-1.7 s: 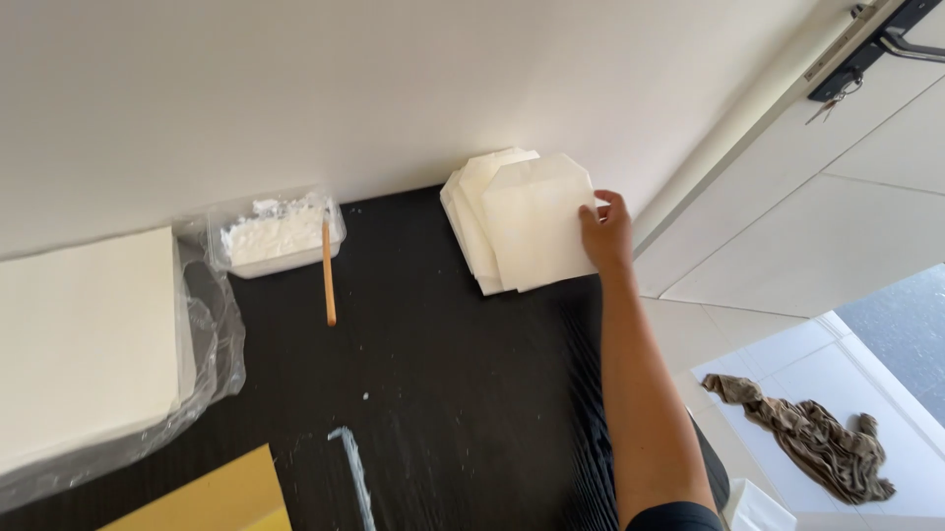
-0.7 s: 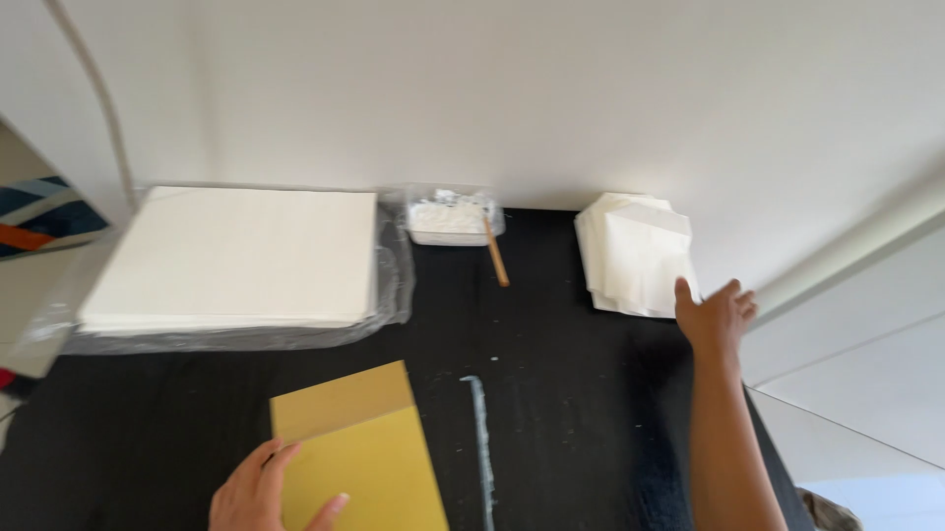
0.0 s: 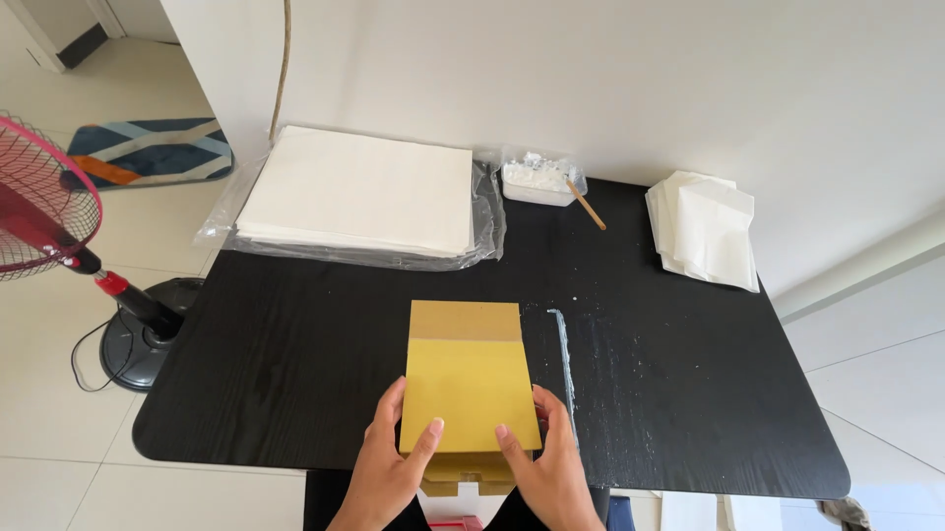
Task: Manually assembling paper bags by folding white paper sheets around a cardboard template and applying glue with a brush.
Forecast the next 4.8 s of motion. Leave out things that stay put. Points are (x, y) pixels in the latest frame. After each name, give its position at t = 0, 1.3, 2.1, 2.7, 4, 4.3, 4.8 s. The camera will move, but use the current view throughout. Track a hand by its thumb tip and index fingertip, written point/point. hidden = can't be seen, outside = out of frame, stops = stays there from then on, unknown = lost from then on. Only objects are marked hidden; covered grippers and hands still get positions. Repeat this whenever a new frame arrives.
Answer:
yellow cardboard template: (467, 386) (478, 343) (479, 340) (477, 342) (479, 332) (479, 328) (481, 338)
white paper sheet: (363, 189) (363, 189) (379, 179) stops
left hand: (439, 422)/(405, 380) (467, 331)/(455, 289) (392, 232)/(413, 214) (400, 230)/(408, 223) (482, 244)/(462, 244) (469, 228)/(455, 240) (477, 218)/(466, 223)
right hand: (500, 426)/(533, 391) (465, 457)/(477, 389) (483, 433)/(490, 391) stops

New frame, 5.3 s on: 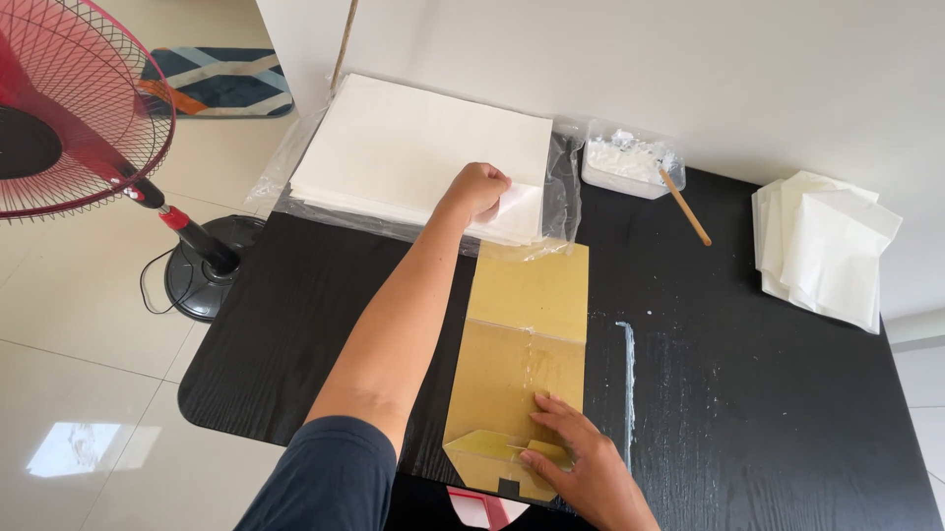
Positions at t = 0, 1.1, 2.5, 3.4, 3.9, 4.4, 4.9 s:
yellow cardboard template: (521, 361) (520, 370) (527, 394) (512, 365) (513, 355) stops
white paper sheet: (425, 155) (408, 264) (430, 423) (461, 400) (469, 394) (479, 398) (474, 403)
left hand: (506, 184)/(504, 190) (414, 383)/(382, 388) (411, 433)/(415, 391) (415, 400)/(419, 362) (416, 396)/(411, 355) stops
right hand: (524, 457)/(532, 415) (532, 473)/(550, 480) (535, 480)/(547, 474) (543, 471)/(547, 465) (543, 465)/(553, 470) stops

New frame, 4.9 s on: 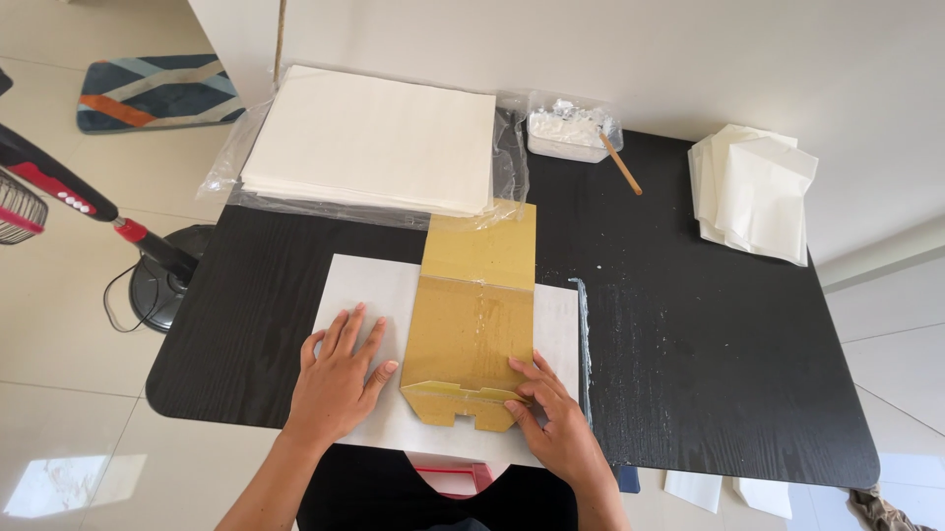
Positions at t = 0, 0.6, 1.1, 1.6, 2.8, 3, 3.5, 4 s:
yellow cardboard template: (474, 313) (472, 309) (466, 301) stops
left hand: (392, 364)/(383, 322) (388, 358)/(384, 321) (387, 357)/(384, 321) (389, 356)/(385, 319) (390, 355)/(386, 319) (390, 355)/(386, 319) (380, 356)/(338, 312) (372, 337)/(363, 304)
right hand: (511, 404)/(518, 408) (513, 399)/(520, 406) (506, 392)/(511, 402) (509, 386)/(511, 396) (505, 383)/(504, 378) (504, 384)/(505, 389) (504, 383)/(504, 383) (496, 387)/(506, 394)

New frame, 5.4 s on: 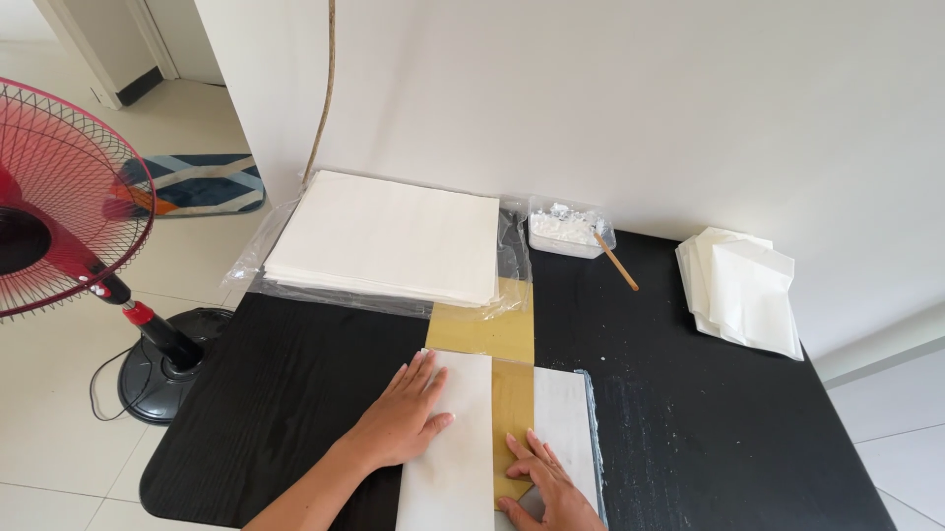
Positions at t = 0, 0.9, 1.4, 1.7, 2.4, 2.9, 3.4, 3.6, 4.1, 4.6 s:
left hand: (449, 413)/(447, 367) (459, 407)/(454, 359) (460, 409)/(459, 361) (461, 411)/(459, 365) (460, 412)/(457, 367) (460, 412)/(458, 366) (462, 413)/(458, 368) (462, 421)/(452, 390) (477, 523)/(455, 395) outside/(461, 461)
right hand: (497, 504)/(506, 481) (509, 506)/(493, 482) (499, 517)/(490, 490) (499, 484)/(502, 449) (493, 482)/(499, 435) (491, 467)/(504, 411) (495, 467)/(504, 408) (493, 462)/(503, 407) (489, 454)/(505, 408) (474, 470)/(506, 408)

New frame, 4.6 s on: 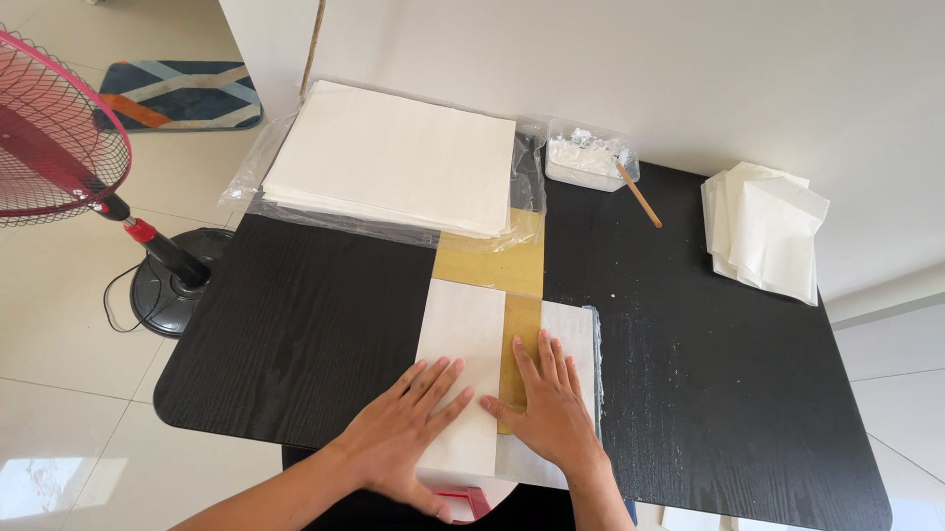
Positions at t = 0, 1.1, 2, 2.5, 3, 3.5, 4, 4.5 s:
yellow cardboard template: (512, 316) (516, 324) (521, 329) (514, 317) (497, 267) stops
left hand: (453, 522)/(472, 389) (456, 434)/(453, 375) (483, 396)/(466, 329) (484, 393)/(469, 323) (480, 395)/(465, 329) (490, 404)/(483, 326) (502, 319)/(485, 296) (493, 343)/(497, 293)
right hand: (483, 396)/(516, 340) (483, 401)/(517, 343) (528, 346)/(563, 292) (530, 341)/(563, 311) (572, 367)/(579, 383) (515, 363)/(531, 387) (510, 363)/(517, 389) (561, 359)/(592, 386)

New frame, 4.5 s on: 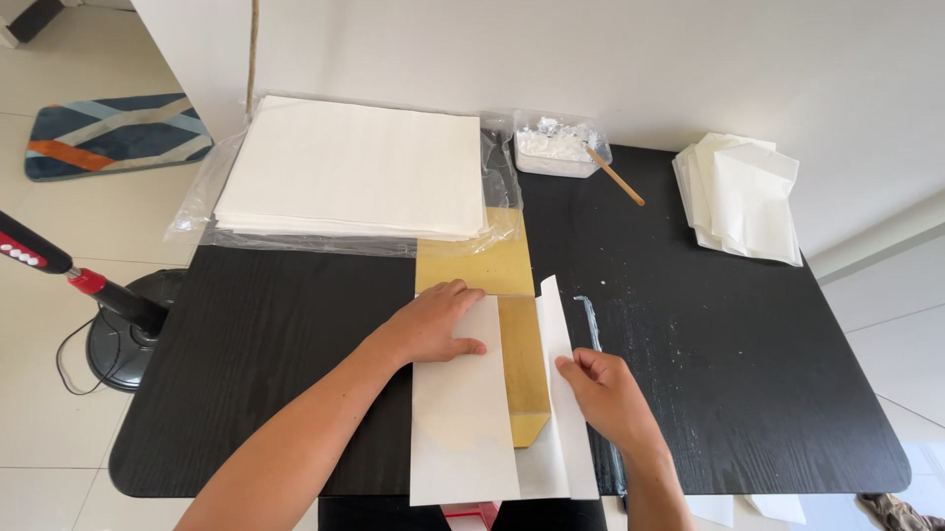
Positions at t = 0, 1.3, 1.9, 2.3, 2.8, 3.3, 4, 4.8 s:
left hand: (485, 352)/(482, 298) (493, 308)/(483, 320) (497, 313)/(485, 301) (495, 312)/(495, 305) (515, 377)/(493, 304) (514, 396)/(494, 311) (509, 394)/(494, 302) (503, 394)/(491, 286)
right hand: (559, 359)/(596, 384) (547, 421)/(550, 398) (537, 443)/(535, 403) (538, 440)/(537, 397) (555, 403)/(534, 374) (542, 340)/(529, 317) (554, 448)/(560, 367) (531, 491)/(526, 428)

